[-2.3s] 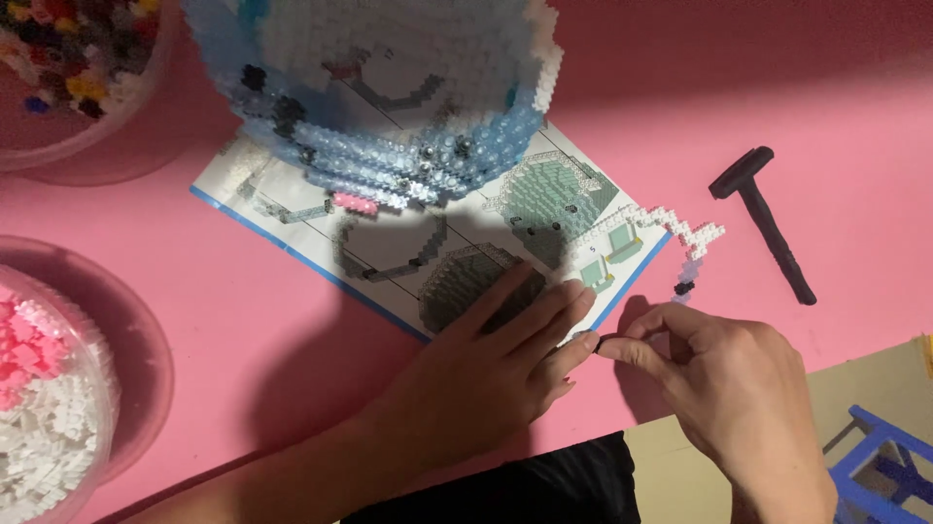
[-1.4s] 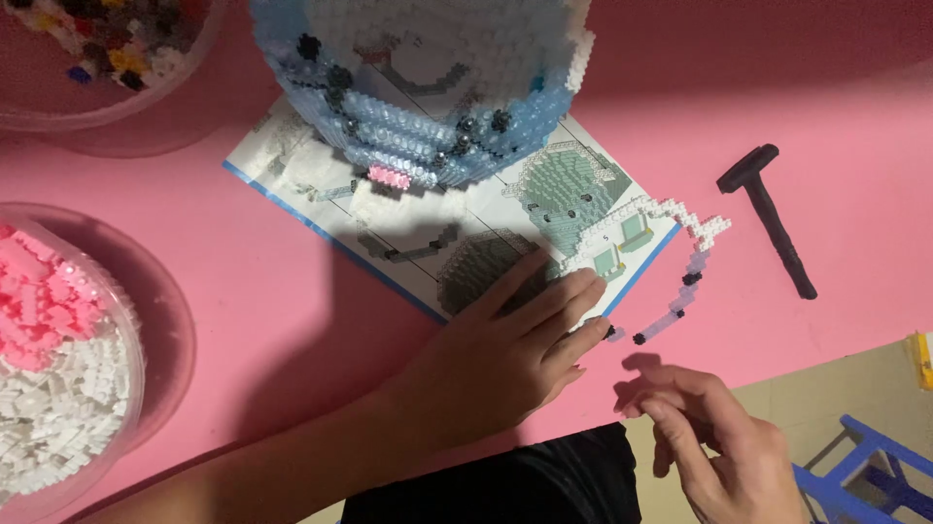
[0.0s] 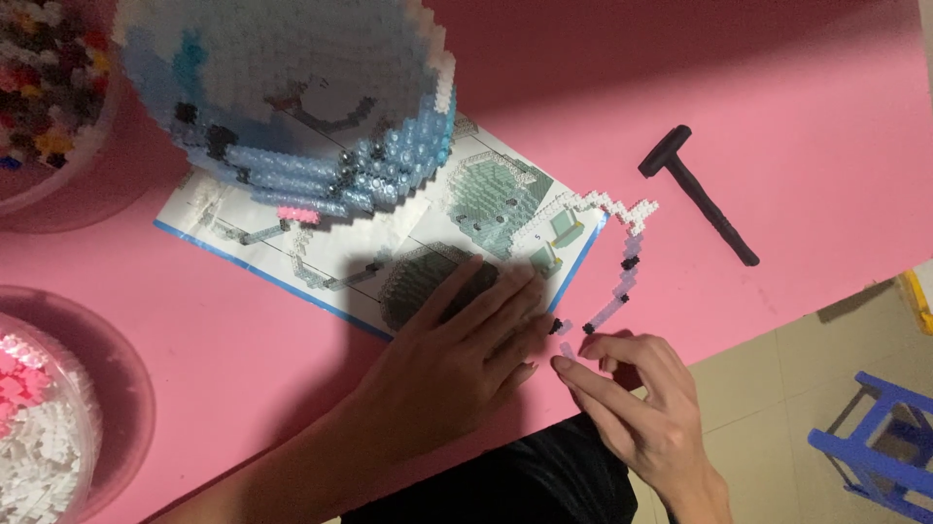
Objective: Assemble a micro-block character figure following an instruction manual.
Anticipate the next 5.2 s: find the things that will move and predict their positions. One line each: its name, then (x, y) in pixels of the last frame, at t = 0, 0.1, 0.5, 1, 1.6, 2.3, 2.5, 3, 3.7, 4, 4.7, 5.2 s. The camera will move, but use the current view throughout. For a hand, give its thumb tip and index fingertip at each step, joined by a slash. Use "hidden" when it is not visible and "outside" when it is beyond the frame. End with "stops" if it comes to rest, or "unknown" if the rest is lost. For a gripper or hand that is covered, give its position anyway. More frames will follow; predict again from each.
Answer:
ring of white, translucent and black micro-blocks: (566, 262) (567, 261) (563, 260) (561, 248) (549, 250) (446, 269) (438, 272) (451, 265) (445, 258) (450, 257) stops
small translucent micro-block: (569, 351) (567, 348) (597, 342) (636, 333) (638, 306) (603, 315) (604, 314) (589, 325) (569, 326) (537, 308) (517, 295) (511, 294)
left hand: (531, 366)/(537, 320) (529, 370)/(539, 320) (532, 356)/(537, 296) (527, 334)/(536, 289) (544, 237)/(513, 197) (393, 271)/(364, 281) (421, 299)/(373, 275) (504, 371)/(490, 244) (484, 355)/(497, 263) (488, 352)/(491, 248) (487, 341)/(489, 246) (485, 343)/(488, 242)
right hand: (571, 383)/(561, 360) (568, 381)/(573, 354) (565, 369)/(574, 347) (638, 344)/(647, 331) (644, 317)/(654, 307) (615, 323)/(626, 312) (607, 321)/(622, 314) (597, 352)/(593, 297) (580, 353)/(567, 310) (545, 324)/(539, 286) (529, 314)/(518, 272) (521, 316)/(515, 281)

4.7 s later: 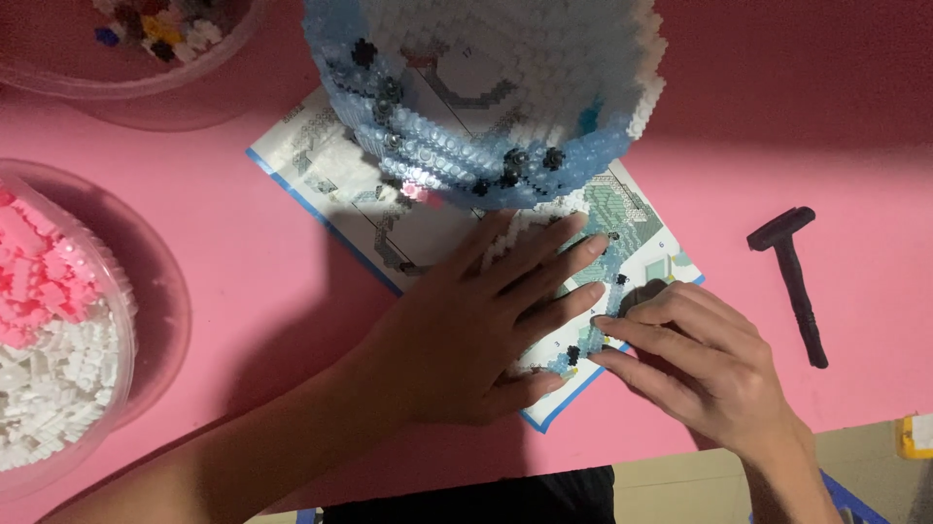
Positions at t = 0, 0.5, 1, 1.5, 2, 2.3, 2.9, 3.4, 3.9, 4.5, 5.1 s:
ring of white, translucent and black micro-blocks: (547, 282) (545, 282) (546, 282) (542, 289) (561, 273) (565, 275) (576, 274) stops
left hand: (564, 383)/(592, 286) (561, 384)/(591, 281) (559, 387)/(591, 287) (539, 391)/(572, 317) (535, 390)/(558, 349) (547, 400)/(565, 351) (554, 378)/(578, 337) (560, 381)/(584, 329) (554, 376)/(576, 335) (550, 383)/(548, 347) (555, 357)/(546, 343)
right hand: (600, 361)/(604, 317) (597, 363)/(600, 326) (604, 350)/(610, 313) (628, 357)/(606, 314) (612, 353)/(606, 330) (598, 358)/(607, 325) (589, 358)/(615, 323) (591, 356)/(619, 335) (591, 366)/(609, 345) (592, 357)/(605, 329) (586, 350)/(593, 331)

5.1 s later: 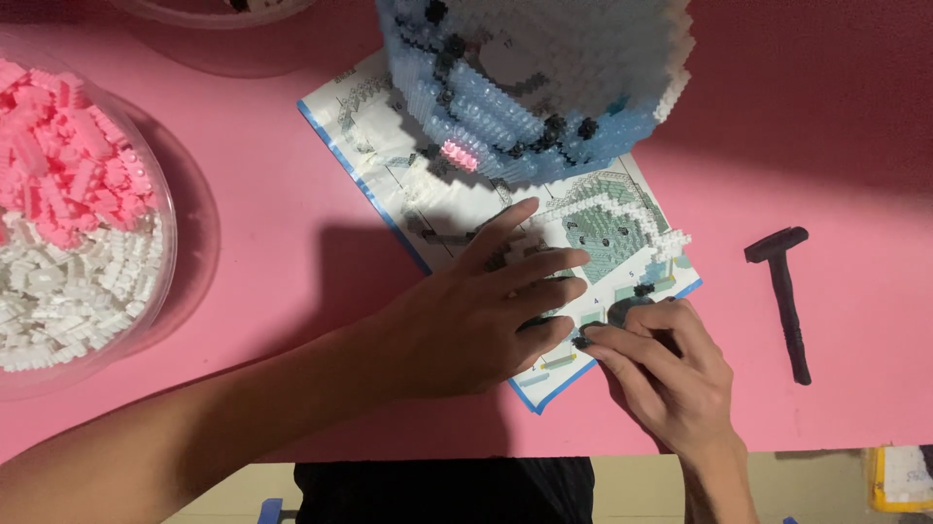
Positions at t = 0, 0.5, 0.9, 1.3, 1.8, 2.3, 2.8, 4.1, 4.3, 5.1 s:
small black toy hammer: (786, 301) (786, 301) (786, 301) (786, 301) (786, 301) (786, 301) (786, 301) (587, 330) (566, 335) (663, 342)
ring of white, translucent and black micro-blocks: (583, 271) (586, 270) (585, 271) (586, 269) (583, 269) (582, 279) (601, 285) stops
left hand: (559, 341)/(552, 328) (555, 337)/(546, 327) (558, 339)/(549, 325) (557, 336)/(544, 325) (555, 345)/(552, 326) (570, 380)/(590, 320) (602, 427)/(547, 309) (589, 370)/(576, 283) (589, 372)/(575, 284) (593, 370)/(562, 276)
right hand: (588, 345)/(597, 326) (585, 346)/(594, 324) (582, 346)/(590, 324) (584, 343)/(588, 322) (585, 337)/(621, 305) (639, 358)/(691, 311) (611, 357)/(684, 234) (636, 382)/(641, 373) (616, 387)/(616, 376) (694, 398)/(686, 391)

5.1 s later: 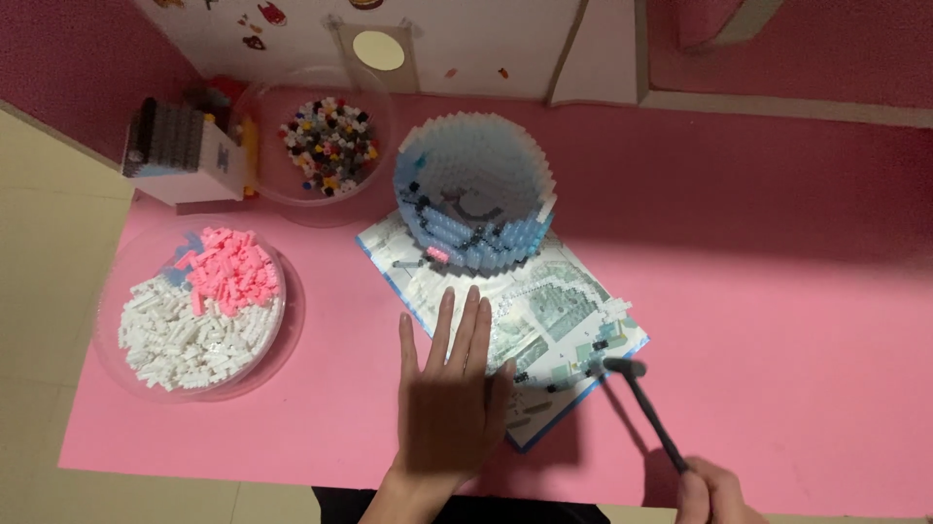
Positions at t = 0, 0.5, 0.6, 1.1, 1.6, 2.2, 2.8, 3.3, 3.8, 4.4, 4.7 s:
small black toy hammer: (650, 412) (651, 349) (653, 350) (624, 321) (556, 322) (530, 367) (726, 338) (724, 354) stops
ring of white, translucent and black micro-blocks: (544, 333) (544, 333) (544, 333) (544, 333) (544, 333) (544, 333) (544, 333) (546, 329) (554, 342) (700, 359) (666, 356)
left hand: (507, 367)/(476, 303) (513, 368)/(477, 304) (513, 368)/(476, 305) (510, 368)/(475, 304) (510, 370)/(479, 303) (520, 372)/(433, 297) (506, 375)/(451, 312) (445, 306)/(345, 223) (471, 289)/(355, 158) (495, 265)/(378, 143) (512, 276)/(384, 167)
right hand: (691, 468)/(686, 463) (698, 408)/(695, 404) (697, 400)/(692, 396) (653, 373)/(653, 370) (599, 370)/(599, 367) (583, 413)/(581, 404) (748, 395)/(753, 396) (560, 416)/(570, 266) (569, 413)/(569, 277) (678, 428)/(772, 286) (652, 429)/(731, 281)

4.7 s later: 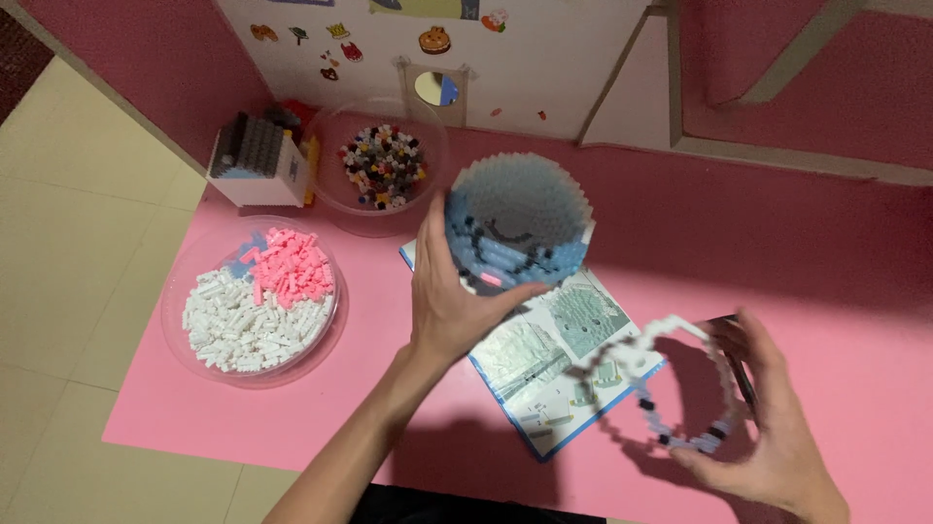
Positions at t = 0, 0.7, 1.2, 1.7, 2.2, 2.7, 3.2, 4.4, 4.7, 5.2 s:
ring of white, translucent and black micro-blocks: (681, 383) (520, 217) (516, 215) (510, 220) (508, 214) (506, 216) (506, 218) (518, 221) (525, 214) (531, 211)
left hand: (543, 297)/(437, 195) (506, 303)/(426, 186) (493, 274)/(459, 180) (496, 286)/(483, 211) (499, 297)/(479, 220) (496, 289)/(469, 193) (504, 300)/(481, 186) (496, 292)/(482, 181) (488, 239)/(489, 186) (489, 234)/(495, 216)
right hand: (671, 448)/(742, 311) (535, 283)/(548, 164) (531, 280)/(540, 164) (535, 286)/(543, 159) (542, 273)/(546, 146) (544, 277)/(539, 157) (533, 278)/(529, 167) (559, 282)/(570, 186) (559, 275)/(579, 183) (566, 272)/(587, 182)

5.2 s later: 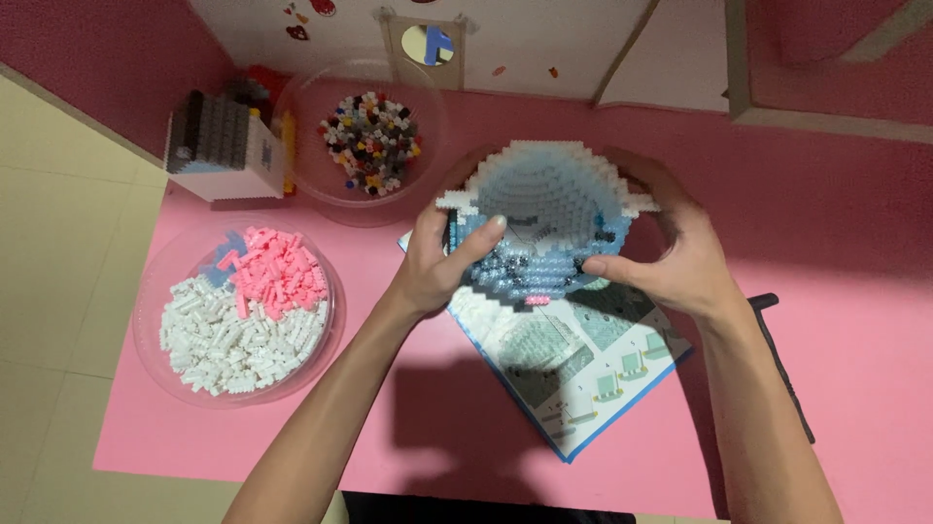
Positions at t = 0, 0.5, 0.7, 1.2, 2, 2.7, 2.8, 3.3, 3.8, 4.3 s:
blue and white micro-block character head: (542, 223) (544, 227) (543, 226) (543, 223) (540, 220) (556, 214) (562, 219) (576, 286) (618, 396) (633, 517)
ring of white, translucent and black micro-blocks: (547, 204) (548, 208) (548, 207) (548, 201) (544, 190) (566, 152) (572, 159) (587, 245) (629, 411) outside
left hand: (496, 232)/(501, 207) (496, 239)/(489, 167) (500, 242)/(487, 162) (490, 229)/(482, 158) (481, 212)/(508, 223) (482, 137)/(499, 157) (486, 147)/(505, 167) (508, 242)/(507, 183) (535, 463)/(527, 280) outside/(542, 410)
right hand: (586, 274)/(611, 165) (590, 283)/(610, 167) (593, 282)/(613, 168) (594, 280)/(614, 167) (622, 217)/(627, 246) (669, 145)/(674, 186) (674, 153)/(660, 183) (692, 261)/(671, 278) (740, 459)/(695, 284) outside/(724, 395)

